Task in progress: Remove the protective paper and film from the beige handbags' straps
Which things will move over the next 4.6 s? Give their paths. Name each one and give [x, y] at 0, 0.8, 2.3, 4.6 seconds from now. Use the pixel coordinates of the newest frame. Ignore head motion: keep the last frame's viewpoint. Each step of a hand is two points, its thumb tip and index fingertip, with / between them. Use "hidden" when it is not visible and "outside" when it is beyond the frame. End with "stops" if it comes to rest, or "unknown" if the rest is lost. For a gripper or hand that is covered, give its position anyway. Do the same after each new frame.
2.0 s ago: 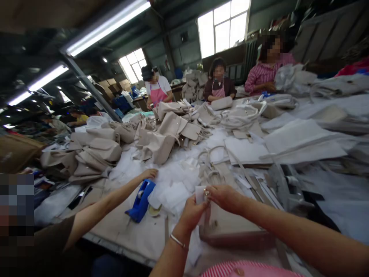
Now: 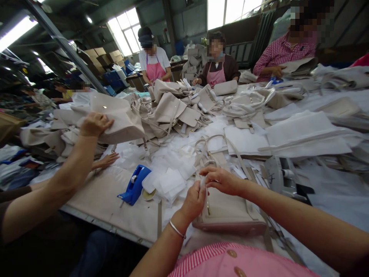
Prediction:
beige handbag with straps: [226, 205] [227, 206] [234, 206] [222, 207]
white foam wrap piece: [201, 183] [208, 187] [219, 187] [215, 183]
left hand: [205, 186]/[206, 189] [210, 190]/[210, 197] [222, 191]/[219, 191] [217, 187]/[218, 183]
right hand: [207, 185]/[208, 187] [209, 192]/[206, 187] [299, 183]/[299, 189] [219, 189]/[219, 184]

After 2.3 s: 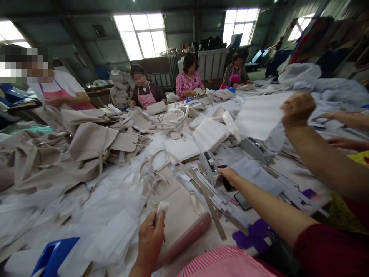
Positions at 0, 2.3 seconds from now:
beige handbag with straps: [179, 219] [173, 227]
left hand: [164, 212]/[164, 213] [161, 210]/[164, 204]
right hand: [217, 168]/[219, 172] [167, 209]/[166, 203]

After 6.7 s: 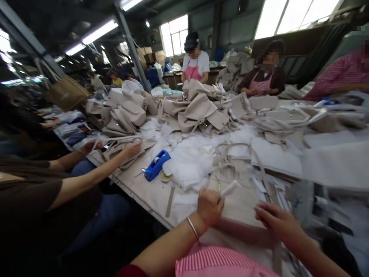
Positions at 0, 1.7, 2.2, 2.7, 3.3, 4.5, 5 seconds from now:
beige handbag with straps: [241, 209] [267, 167] [248, 188] [235, 203] [228, 202] [270, 175] [274, 200]
white foam wrap piece: [229, 189] hidden hidden [216, 184] [207, 183] stops
right hand: [247, 206]/[248, 214] [271, 175]/[264, 172] unknown

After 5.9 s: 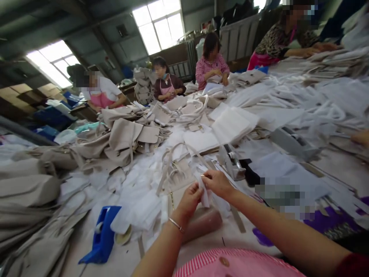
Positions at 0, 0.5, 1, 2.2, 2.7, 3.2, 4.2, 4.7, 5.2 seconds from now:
beige handbag with straps: [193, 215] [190, 214] [192, 213] [181, 209] hidden hidden [178, 212] [177, 212] [194, 171]
white foam wrap piece: [204, 192] [194, 182] [197, 185] [198, 187] hidden hidden [206, 187] stops
left hand: [205, 188]/[207, 184] [198, 188]/[196, 183] [194, 184]/[199, 184] [199, 186]/[204, 191] unknown
right hand: [203, 178]/[202, 179] [195, 188]/[198, 187] [196, 182]/[199, 187] [197, 183]/[199, 186] unknown

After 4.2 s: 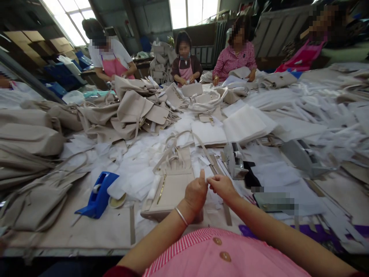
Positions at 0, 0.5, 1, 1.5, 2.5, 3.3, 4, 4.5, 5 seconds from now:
beige handbag with straps: [174, 192] [173, 192] [198, 159] [197, 169] [176, 188] [174, 191] stops
white foam wrap piece: [206, 177] [204, 177] [198, 175] [201, 183] [202, 177] [201, 183] [200, 181] stops
left hand: [204, 184]/[204, 175] [204, 181]/[206, 181] [200, 178]/[201, 174] unknown
right hand: [208, 179]/[210, 185] [208, 181]/[209, 181] [207, 178]/[208, 180] [211, 179]/[215, 183] [199, 185]/[200, 188] [199, 182]/[202, 186] [196, 186]/[199, 185] [198, 180]/[200, 184] [244, 162]/[243, 165]

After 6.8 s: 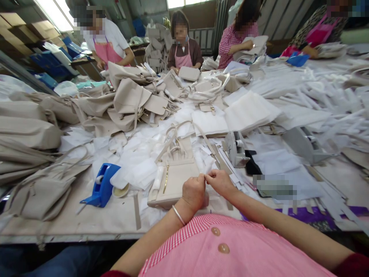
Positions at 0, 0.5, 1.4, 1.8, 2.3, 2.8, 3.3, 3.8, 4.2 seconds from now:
beige handbag with straps: [178, 180] [176, 181] [178, 190] [177, 182] [171, 177] [158, 239] hidden hidden hidden
white foam wrap piece: [205, 172] [202, 169] [195, 175] stops
left hand: [202, 182]/[203, 180] [199, 178]/[202, 179] [190, 167]/[189, 178] [166, 149]/[166, 148] [152, 121]/[151, 124] [129, 70]/[161, 111] unknown
right hand: [205, 176]/[207, 181] [202, 177]/[203, 179] [196, 177]/[202, 185] [204, 144]/[204, 144] [199, 127]/[200, 129] [207, 119]/[200, 119] unknown

